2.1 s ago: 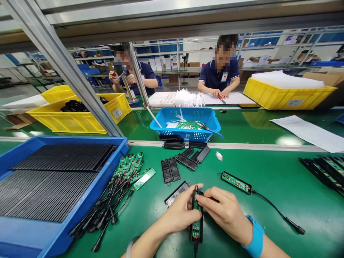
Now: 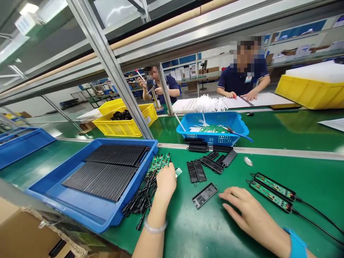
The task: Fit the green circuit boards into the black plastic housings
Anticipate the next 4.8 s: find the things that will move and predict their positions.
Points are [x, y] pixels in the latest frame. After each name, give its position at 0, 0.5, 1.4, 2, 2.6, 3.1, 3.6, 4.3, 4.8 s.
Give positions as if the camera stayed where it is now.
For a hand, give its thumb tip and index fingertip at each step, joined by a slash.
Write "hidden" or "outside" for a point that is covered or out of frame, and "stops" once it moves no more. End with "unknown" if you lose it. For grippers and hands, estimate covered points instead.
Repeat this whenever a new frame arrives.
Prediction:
green circuit board with cable: [175, 174] [225, 184] [225, 184] [223, 187] [219, 185] [220, 186] [222, 187] [231, 218] [225, 206]
black plastic housing: [205, 196] [208, 193] [221, 187] [220, 191] [216, 189] [217, 189] [220, 191] [230, 221] [225, 208]
left hand: [172, 176]/[174, 170] [216, 187]/[212, 183] [219, 182]/[213, 172] [224, 186]/[209, 169] [220, 183]/[207, 170] [220, 183]/[204, 166] [223, 186]/[207, 165] [235, 221]/[234, 189] [231, 205]/[225, 181]
right hand: [226, 205]/[217, 199] [230, 200]/[217, 191] [235, 201]/[231, 188] [231, 204]/[230, 188] [228, 204]/[228, 203] [231, 199]/[234, 217] [233, 198]/[236, 210] [235, 208]/[228, 204] [240, 177]/[240, 183]

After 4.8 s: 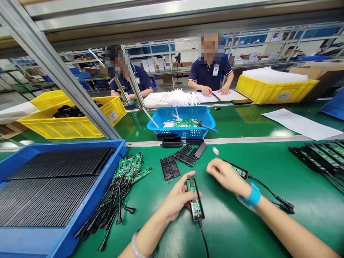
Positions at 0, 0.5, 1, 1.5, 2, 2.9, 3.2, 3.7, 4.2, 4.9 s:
green circuit board with cable: [195, 199] [193, 188] [223, 182] [229, 184] stops
black plastic housing: [195, 200] [193, 188] [223, 183] [229, 185] stops
green circuit board with cable: hidden hidden hidden [126, 165] [208, 174] [194, 180] [193, 180] [192, 180] [192, 188] [186, 181]
black plastic housing: [166, 169] [166, 169] [166, 169] [166, 169] [163, 170] [188, 177] [193, 181] [192, 181] [191, 189] [186, 183]
left hand: [200, 196]/[196, 173] [199, 185]/[191, 173] [200, 198]/[199, 179] [129, 172]/[130, 166] [175, 186]/[165, 182] [190, 184]/[186, 169] [188, 179]/[185, 164] [191, 180]/[185, 166] [197, 185]/[185, 172] [188, 179]/[179, 166]
right hand: [209, 168]/[209, 173] [198, 191]/[196, 182] [232, 188]/[228, 178] [195, 201]/[189, 196] [206, 178]/[196, 182] [205, 189]/[203, 179] [206, 189]/[201, 180] [205, 191]/[201, 183] [197, 192]/[192, 196] [199, 195]/[203, 202]

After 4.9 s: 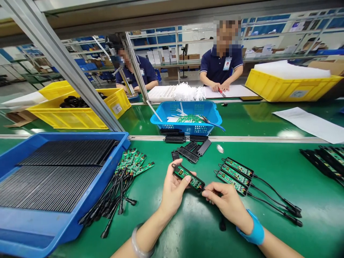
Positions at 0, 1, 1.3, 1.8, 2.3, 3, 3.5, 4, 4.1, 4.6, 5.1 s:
cabled circuit board in black housing: [239, 167] [239, 167] [239, 167] [239, 167] [239, 167] [239, 167] [240, 163] [264, 156] stops
cabled circuit board in black housing: [235, 175] [235, 175] [235, 175] [235, 175] [235, 175] [235, 175] [233, 168] [253, 161] [258, 159] stops
green circuit board with cable: [232, 183] [232, 183] [232, 183] [232, 183] [232, 183] [232, 183] [229, 173] [248, 165] [252, 164] stops
black plastic housing: [232, 183] [232, 183] [232, 183] [232, 183] [232, 183] [232, 183] [229, 174] [248, 166] [252, 164] stops
green circuit board with cable: [189, 178] [201, 208] [201, 210] [195, 196] [198, 190] [212, 192] [226, 181] [245, 171] [248, 169] stops
black plastic housing: [188, 179] [201, 209] [201, 211] [196, 197] [199, 191] [212, 192] [226, 182] [245, 172] [248, 170] stops
green circuit board with cable: hidden hidden hidden hidden hidden hidden hidden [125, 157] [122, 158] [203, 170] [201, 176]
black plastic housing: [176, 156] [176, 156] [176, 156] [176, 156] [176, 156] [176, 156] [176, 156] [176, 156] [176, 156] [176, 160] [176, 170]
left hand: [191, 176]/[182, 162] [204, 208]/[206, 183] [204, 209]/[206, 184] [200, 193]/[198, 177] [194, 174]/[194, 175] [205, 186]/[201, 177] [203, 188]/[202, 178] [131, 165]/[134, 160] [123, 168]/[126, 163] [182, 173]/[182, 170] [183, 177]/[181, 171]
right hand: [201, 192]/[204, 200] [203, 194]/[197, 190] [204, 198]/[200, 196] [212, 167]/[213, 172] [203, 173]/[206, 174] [218, 202]/[212, 185] [227, 187]/[233, 167] [224, 177]/[224, 159] [215, 181]/[213, 164] [207, 182]/[196, 174] [205, 188]/[214, 200]

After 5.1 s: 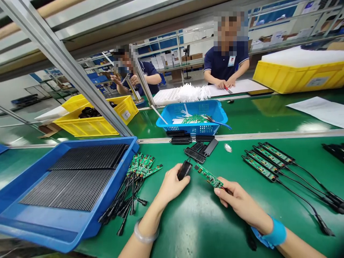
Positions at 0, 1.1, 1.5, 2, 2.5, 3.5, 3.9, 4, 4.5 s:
green circuit board with cable: [209, 176] [202, 177] [203, 183] [198, 178] [197, 178] [199, 180] [207, 203] [209, 208] [209, 210]
black plastic housing: [184, 171] [202, 180] [202, 185] [197, 180] [197, 179] [199, 182] [208, 204] [210, 210] [210, 211]
left hand: [190, 177]/[189, 172] [203, 178]/[194, 164] [208, 181]/[197, 168] [198, 175]/[189, 164] [198, 176]/[189, 163] [201, 178]/[190, 163] [211, 199]/[211, 176] [214, 205]/[215, 180] [215, 207]/[218, 185]
right hand: [212, 188]/[223, 201] [215, 190]/[208, 177] [210, 188]/[203, 186] [209, 194]/[217, 201] [210, 192]/[213, 199] [210, 191]/[216, 199] [214, 193]/[208, 190] [213, 194]/[207, 189] [213, 197]/[210, 198]

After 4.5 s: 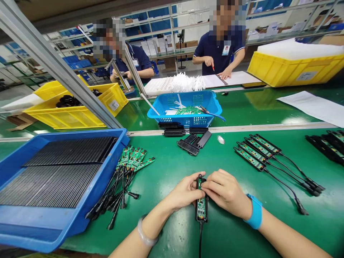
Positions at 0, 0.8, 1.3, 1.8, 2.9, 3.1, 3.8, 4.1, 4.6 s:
green circuit board with cable: [201, 200] [194, 178] [235, 162] [244, 164] stops
black plastic housing: [202, 201] [194, 179] [234, 163] [244, 165] stops
green circuit board with cable: hidden hidden hidden [128, 153] [201, 164] [201, 164] [196, 168] [195, 167] [194, 172]
black plastic housing: [188, 148] [188, 148] [188, 148] [188, 148] [172, 150] [175, 157] [193, 168] [194, 169] [193, 173]
left hand: [206, 197]/[210, 175] [190, 164]/[189, 166] [192, 171]/[192, 162] [131, 163]/[127, 157] [174, 155]/[177, 156] [176, 162]/[176, 153] [190, 171]/[185, 153] [191, 169]/[186, 154] [197, 170]/[186, 156]
right hand: [205, 187]/[202, 188] [198, 173]/[198, 164] [245, 166]/[239, 162] [203, 178]/[199, 173] [209, 169]/[206, 167] [210, 171]/[206, 167] [204, 179]/[201, 169] [205, 178]/[201, 168] [200, 179]/[195, 167]

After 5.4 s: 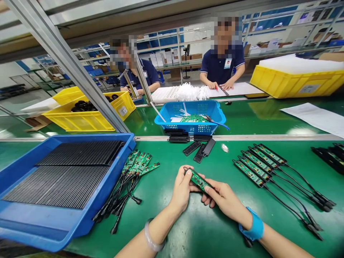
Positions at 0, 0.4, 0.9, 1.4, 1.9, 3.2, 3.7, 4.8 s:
green circuit board with cable: [199, 181] [193, 174] [193, 174] [195, 176] [204, 199] [199, 181] [233, 173] [247, 182]
black plastic housing: [198, 182] [192, 176] [192, 175] [194, 178] [204, 199] [199, 182] [233, 174] [247, 183]
left hand: [192, 169]/[191, 169] [196, 172]/[183, 159] [197, 174]/[184, 158] [198, 175]/[185, 158] [205, 198]/[203, 170] [203, 181]/[193, 162] [191, 179]/[193, 161] [189, 172]/[185, 160]
right hand: [203, 186]/[195, 181] [204, 187]/[211, 193] [205, 184]/[204, 191] [204, 184]/[207, 191] [207, 187]/[201, 184] [207, 173]/[204, 164] [241, 176]/[232, 166] [198, 192]/[189, 172]

